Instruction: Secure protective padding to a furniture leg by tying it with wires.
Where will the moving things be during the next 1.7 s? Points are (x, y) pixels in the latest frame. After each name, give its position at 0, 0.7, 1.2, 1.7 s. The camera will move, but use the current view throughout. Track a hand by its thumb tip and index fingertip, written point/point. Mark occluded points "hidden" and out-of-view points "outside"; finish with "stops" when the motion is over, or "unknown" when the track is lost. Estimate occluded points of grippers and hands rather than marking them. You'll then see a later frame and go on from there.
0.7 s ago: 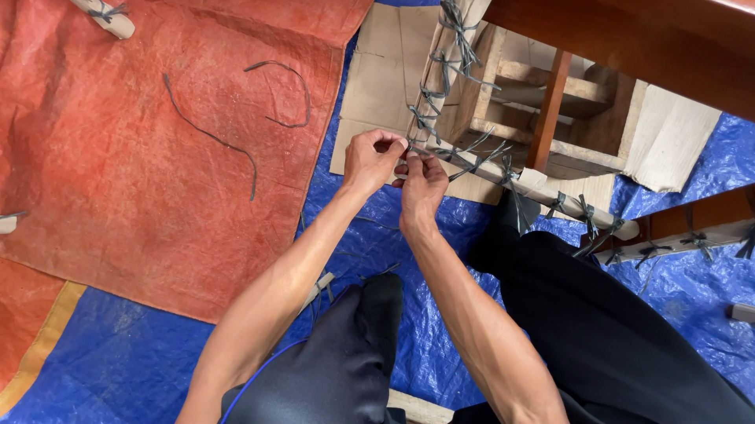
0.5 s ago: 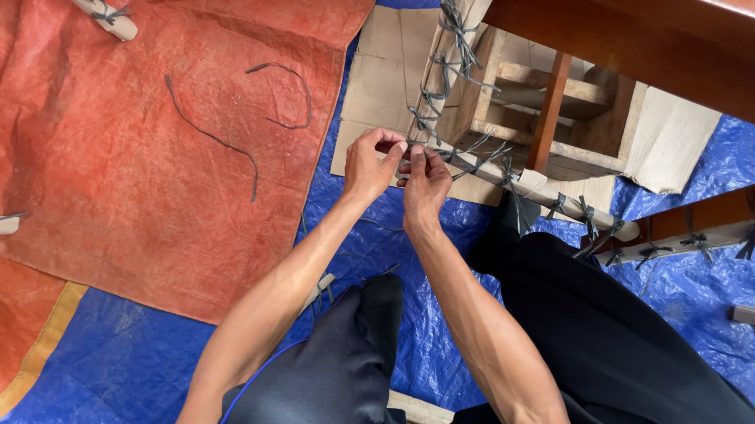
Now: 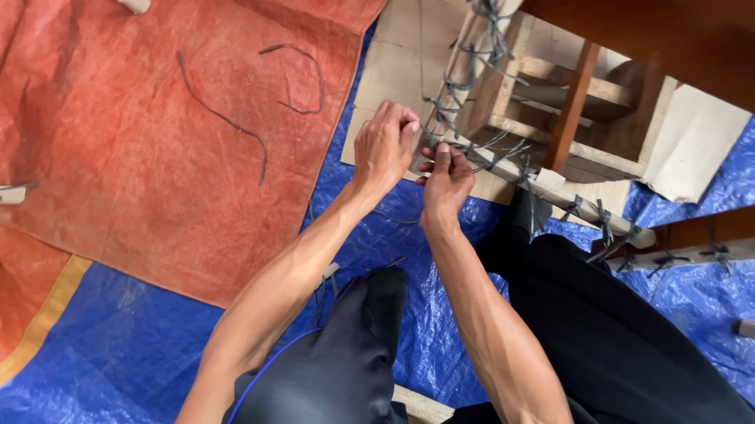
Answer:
long dark tie wire: (225, 119) (214, 122) (344, 219) (406, 164)
left hand: (415, 124)/(411, 121) (293, 175)/(271, 158) (387, 268)/(390, 247) (392, 178)/(403, 161)
right hand: (442, 146)/(434, 146) (376, 259)/(376, 259) (392, 216)/(385, 214) (472, 181)/(471, 178)

